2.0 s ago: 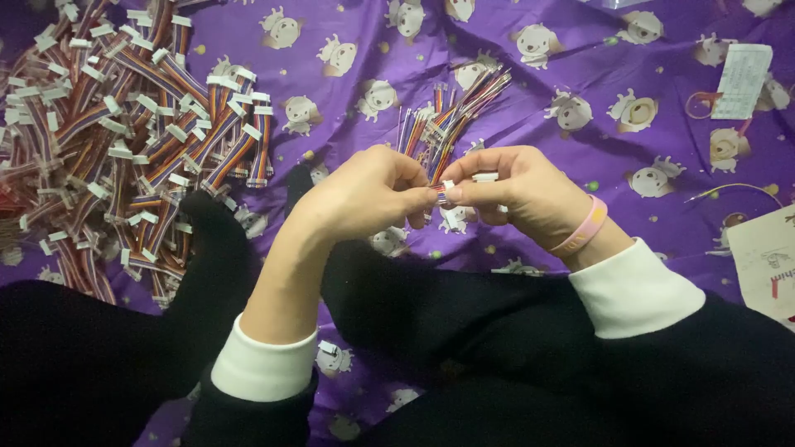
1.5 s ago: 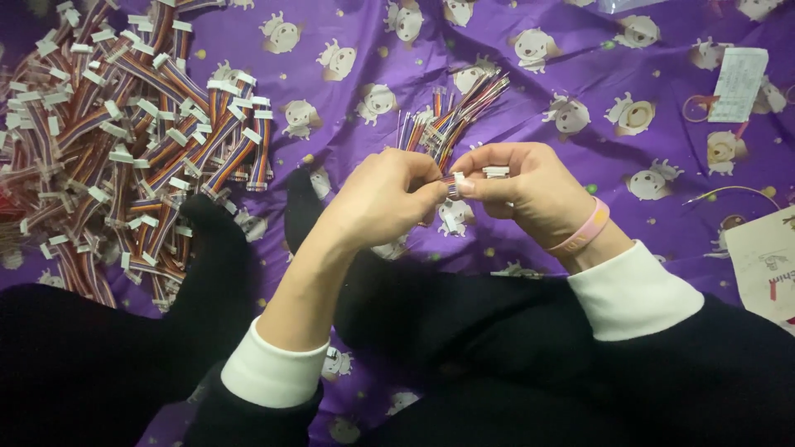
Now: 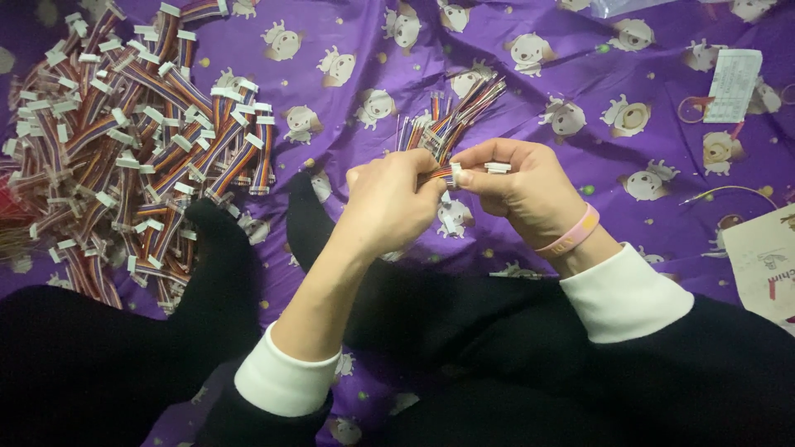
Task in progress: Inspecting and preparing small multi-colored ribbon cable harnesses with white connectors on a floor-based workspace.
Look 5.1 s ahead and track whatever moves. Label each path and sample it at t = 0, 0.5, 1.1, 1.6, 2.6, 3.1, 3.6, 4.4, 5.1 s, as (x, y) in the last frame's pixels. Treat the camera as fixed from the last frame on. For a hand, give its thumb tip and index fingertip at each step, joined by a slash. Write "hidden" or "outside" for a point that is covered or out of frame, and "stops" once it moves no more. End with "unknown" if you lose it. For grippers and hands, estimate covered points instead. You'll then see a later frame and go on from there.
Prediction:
multicolored ribbon cable: (439, 176) (372, 146) (291, 110) stops
multicolored ribbon cable: (407, 134) (407, 134) (413, 165) (448, 157) (443, 151) (433, 182) (448, 208) (443, 188) (441, 187)
white plastic connector: (456, 174) (384, 132) (282, 74) stops
left hand: (438, 184)/(441, 188) (286, 143)/(264, 120) (419, 180)/(401, 201) (451, 166)/(433, 198) (450, 151)/(461, 159) (440, 145)/(457, 153) (470, 180)/(478, 187) (449, 185)/(457, 185) (444, 185)/(447, 191)
right hand: (455, 180)/(458, 162) (497, 119)/(486, 146) (450, 183)/(448, 196) (445, 195)/(445, 211) (444, 202)/(450, 210) (475, 139)/(466, 157) (458, 150)/(458, 159) (481, 150)/(464, 155) (474, 181)/(456, 178)

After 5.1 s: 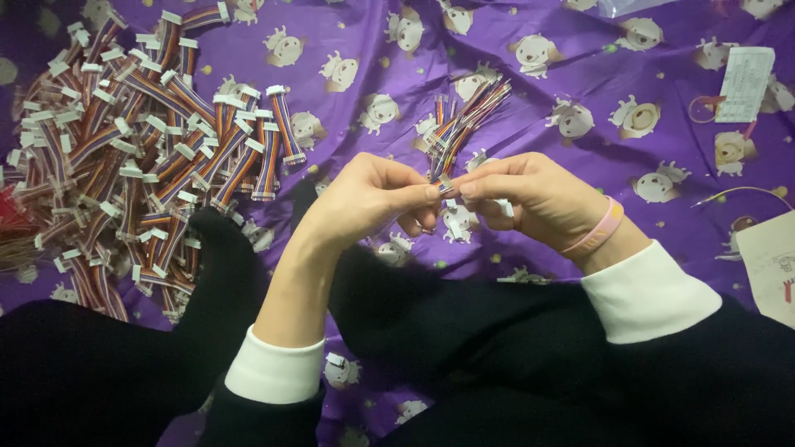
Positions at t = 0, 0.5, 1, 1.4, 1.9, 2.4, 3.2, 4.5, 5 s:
multicolored ribbon cable: (432, 199) (429, 215) (416, 216) (406, 221) (404, 223) (402, 222) (429, 204) (435, 186) (432, 196)
white plastic connector: (482, 189) (481, 193) (449, 195) (451, 194) (449, 193) (448, 194) (448, 195) (447, 183) (443, 193)
left hand: (437, 195)/(441, 201) (441, 211)/(450, 212) (434, 214)/(442, 217) (430, 212)/(437, 216) (429, 211)/(435, 219) (433, 213)/(434, 219) (432, 209)/(431, 220) (434, 193)/(433, 211) (430, 201)/(434, 212)
right hand: (467, 190)/(450, 187) (453, 214)/(443, 191) (459, 197)/(446, 182) (459, 197)/(447, 181) (457, 197)/(445, 180) (455, 197)/(441, 181) (450, 199)/(446, 182) (445, 186)/(443, 172) (441, 200)/(442, 185)

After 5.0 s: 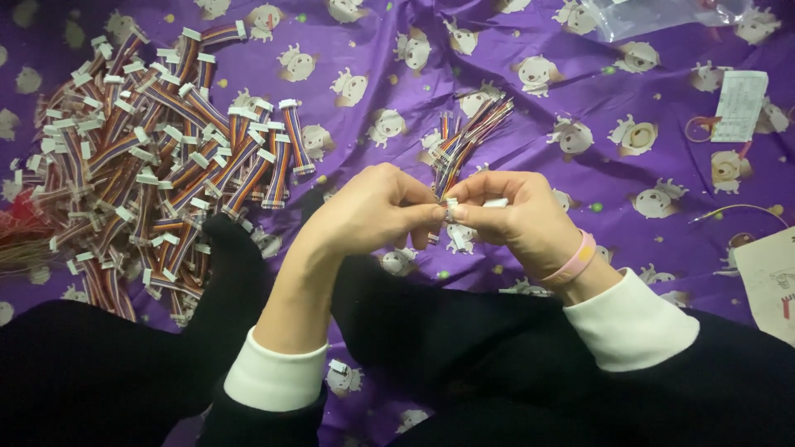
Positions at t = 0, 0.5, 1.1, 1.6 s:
multicolored ribbon cable: (441, 211) (440, 200) (444, 196) (278, 160)
left hand: (439, 216)/(442, 227) (433, 210)/(433, 210) (439, 204)/(440, 211) (296, 170)/(281, 147)
right hand: (450, 215)/(451, 200) (452, 206)/(453, 190) (451, 200)/(452, 186) (480, 157)/(467, 169)

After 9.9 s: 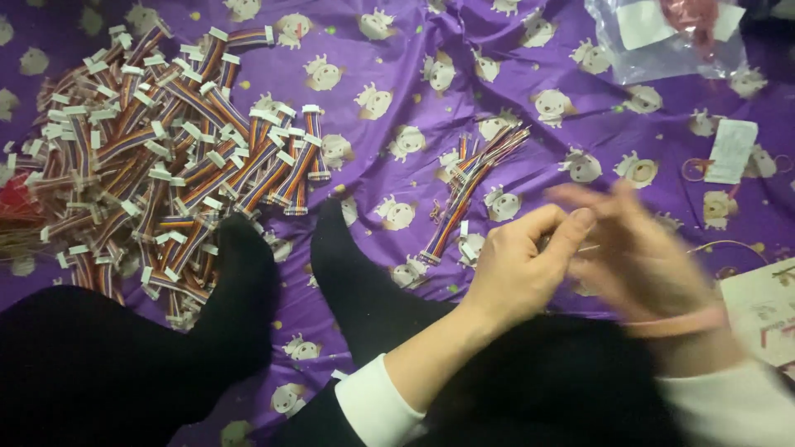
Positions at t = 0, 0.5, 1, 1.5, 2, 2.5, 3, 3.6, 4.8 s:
multicolored ribbon cable: (448, 221) (448, 221) (461, 239) (485, 220) (494, 222) (490, 225) (481, 240) (471, 256) (481, 282)
left hand: (585, 221)/(571, 259) (456, 225)/(435, 227) (475, 249)/(459, 254) (497, 231)/(503, 239) (496, 239)/(508, 230) (488, 231)/(497, 234) (482, 210)/(489, 221) (490, 227)/(501, 225) (506, 260)/(507, 271)
right hand: (623, 184)/(563, 201) (492, 213)/(492, 230) (454, 276)/(455, 262) (481, 256)/(468, 255) (486, 254)/(482, 255) (482, 263)/(483, 270) (472, 277)/(472, 284) (516, 226)/(497, 222) (508, 226)/(492, 235)

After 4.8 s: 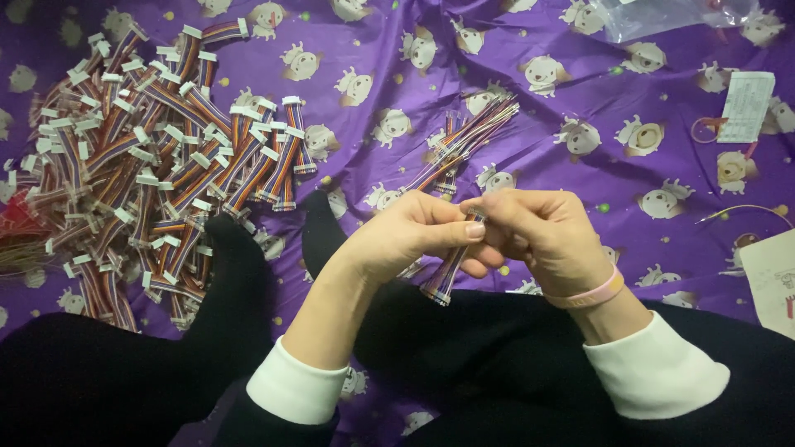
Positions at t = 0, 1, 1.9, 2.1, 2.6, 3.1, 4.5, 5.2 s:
multicolored ribbon cable: (452, 258) (452, 232) (446, 238) (443, 236) (440, 232) (439, 235) (445, 234) (446, 223)
white plastic connector: hidden (476, 213) (465, 223) (463, 225) (463, 225) (462, 228) (461, 232) (462, 222)
left hand: (484, 232)/(488, 244) (459, 236)/(472, 236) (445, 245)/(454, 246) (439, 239)/(446, 243) (440, 236)/(443, 242) (439, 240)/(440, 247) (445, 244)/(438, 253) (440, 227)/(431, 242)
right hand: (486, 196)/(471, 207) (481, 215)/(466, 190) (474, 234)/(462, 212) (476, 232)/(461, 210) (475, 231)/(461, 206) (469, 234)/(456, 209) (464, 241)/(455, 217) (462, 229)/(458, 208)

